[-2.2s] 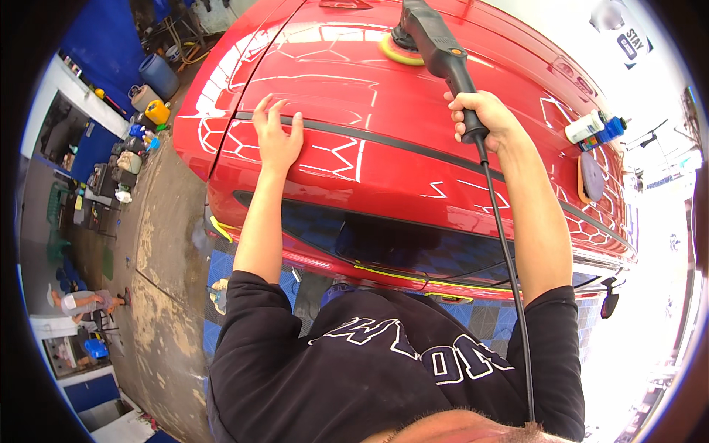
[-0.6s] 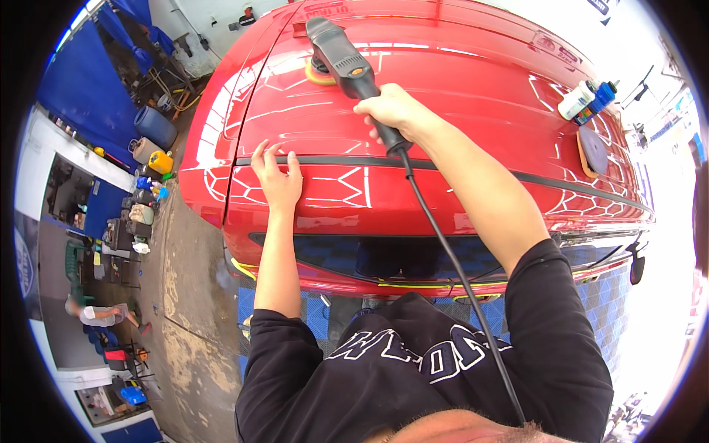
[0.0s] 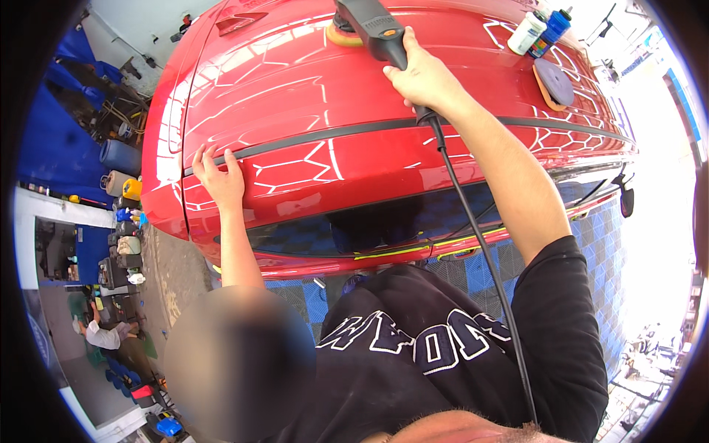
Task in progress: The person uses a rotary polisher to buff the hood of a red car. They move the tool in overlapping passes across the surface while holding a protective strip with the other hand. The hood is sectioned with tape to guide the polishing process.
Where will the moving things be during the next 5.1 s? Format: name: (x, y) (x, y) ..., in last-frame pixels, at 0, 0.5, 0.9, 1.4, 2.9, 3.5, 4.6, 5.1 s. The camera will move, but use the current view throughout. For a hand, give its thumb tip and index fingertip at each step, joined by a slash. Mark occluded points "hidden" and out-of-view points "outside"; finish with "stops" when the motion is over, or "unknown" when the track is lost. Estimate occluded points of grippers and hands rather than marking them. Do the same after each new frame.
black rotary polisher with yellow pad: (374, 24) (459, 33) (472, 31) (422, 21) (263, 17) outside outside outside
right hand: (389, 71)/(418, 33) (473, 74)/(488, 41) (475, 65)/(484, 45) (437, 56)/(440, 25) (287, 45)/(290, 41) (380, 36)/(379, 26) (458, 36)/(459, 34) (412, 33)/(413, 30)

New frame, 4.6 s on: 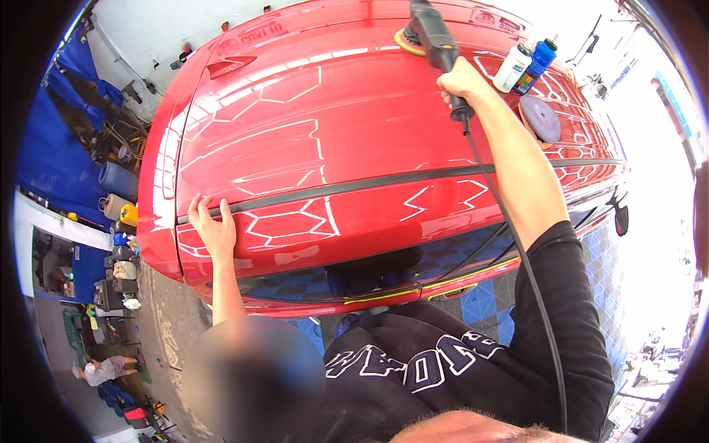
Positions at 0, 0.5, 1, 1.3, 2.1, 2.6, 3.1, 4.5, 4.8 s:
black rotary polisher with yellow pad: (434, 38) (372, 36) (446, 34) (458, 37) (340, 47) (322, 48) (318, 46) (213, 76) (242, 61)
right hand: (442, 82)/(443, 79) (395, 83)/(397, 78) (451, 77)/(453, 73) (457, 78)/(462, 76) (358, 98)/(369, 79) (343, 98)/(351, 90) (329, 94)/(341, 86) (242, 96)/(244, 95) (278, 79)/(280, 80)

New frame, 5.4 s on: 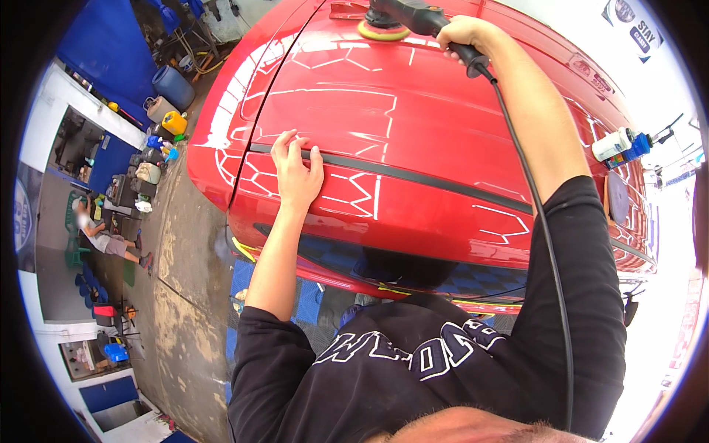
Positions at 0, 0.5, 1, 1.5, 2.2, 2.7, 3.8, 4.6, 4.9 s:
black rotary polisher with yellow pad: (417, 17) (425, 15) (447, 22) (503, 39) (562, 69) (573, 72) (567, 67) (520, 44) (520, 45)
right hand: (443, 48)/(444, 45) (447, 44)/(450, 44) (463, 58)/(465, 59) (511, 82)/(513, 83) (561, 112)/(562, 105) (568, 113)/(568, 113) (564, 107)/(565, 107) (520, 90)/(522, 92) (523, 92)/(524, 94)

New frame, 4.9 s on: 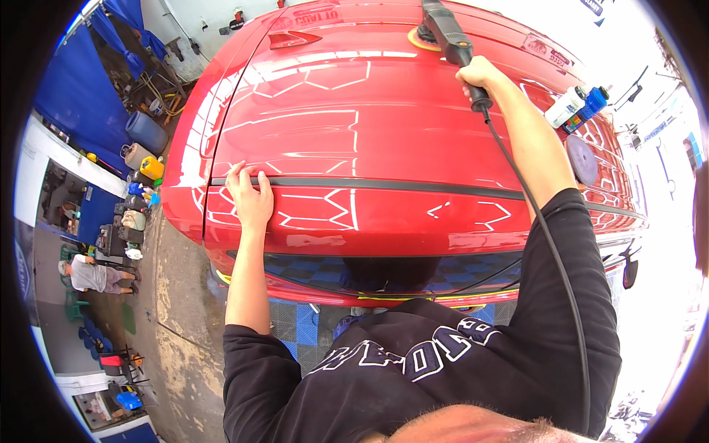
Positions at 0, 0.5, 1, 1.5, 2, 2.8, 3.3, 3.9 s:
black rotary polisher with yellow pad: (449, 34) (491, 42) (437, 30) (374, 29) (329, 34) (264, 72) (309, 107) (338, 114)
right hand: (461, 80)/(463, 81) (492, 85)/(494, 87) (445, 79)/(448, 79) (389, 71)/(392, 70) (349, 63)/(353, 61) (286, 112)/(291, 108) (325, 172)/(339, 170) (334, 181)/(349, 185)

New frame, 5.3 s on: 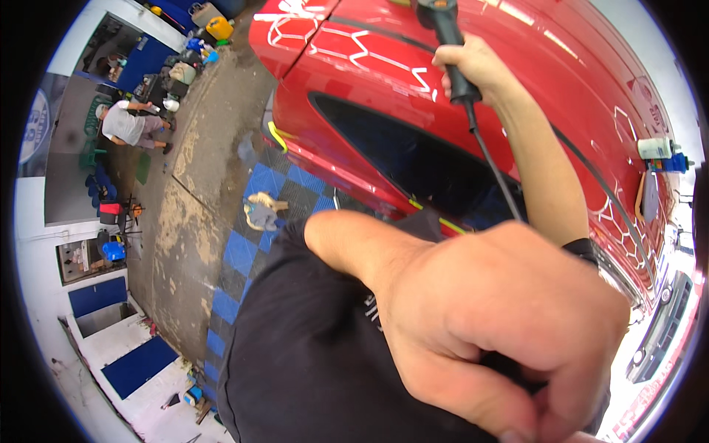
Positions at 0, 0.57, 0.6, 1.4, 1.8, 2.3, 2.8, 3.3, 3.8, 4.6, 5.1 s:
black rotary polisher with yellow pad: (442, 17) outside (406, 2) outside outside (379, 11) (469, 58) (423, 27) (429, 30) (566, 121) (509, 81)
left hand: outside outside outside outside outside outside outside outside outside (568, 55)/(566, 27) (496, 11)/outside
right hand: (435, 58)/(440, 56) (427, 66)/(432, 57) (429, 74)/(433, 63) (376, 70)/(382, 61) (374, 67)/(379, 60) (401, 93)/(414, 95) (470, 164)/(475, 122) (434, 128)/(433, 99) (448, 142)/(441, 116) (538, 212)/(539, 186) (498, 198)/(495, 166)

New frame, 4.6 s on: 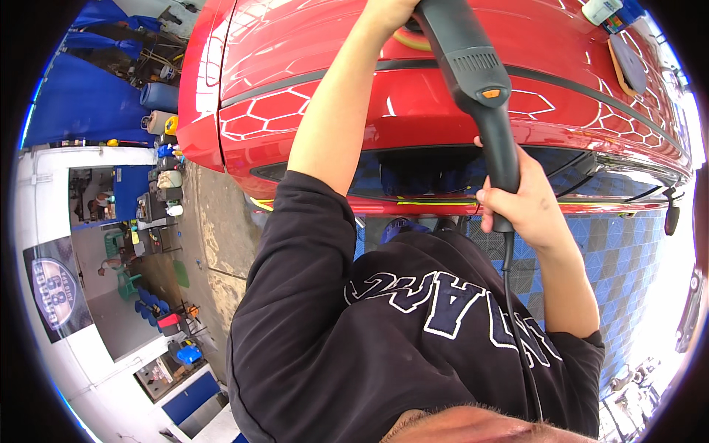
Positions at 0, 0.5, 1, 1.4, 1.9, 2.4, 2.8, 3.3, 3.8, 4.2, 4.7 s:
black rotary polisher with yellow pad: (472, 62) (379, 68) (363, 66) (468, 65) (571, 83) (553, 91) (474, 78) (447, 71) (555, 84) (598, 101) (592, 103)
left hand: outside (330, 2)/outside (320, 5)/outside outside (557, 8)/outside (532, 9)/outside outside outside (535, 5)/outside (586, 29)/outside (586, 36)/(576, 1)
right hand: (483, 191)/(479, 155) (422, 205)/(415, 165) (414, 196)/(406, 165) (488, 200)/(479, 163) (558, 191)/(553, 155) (543, 207)/(537, 166) (490, 206)/(487, 173) (479, 206)/(471, 175) (551, 206)/(544, 171) (585, 204)/(577, 166) (574, 210)/(571, 176)

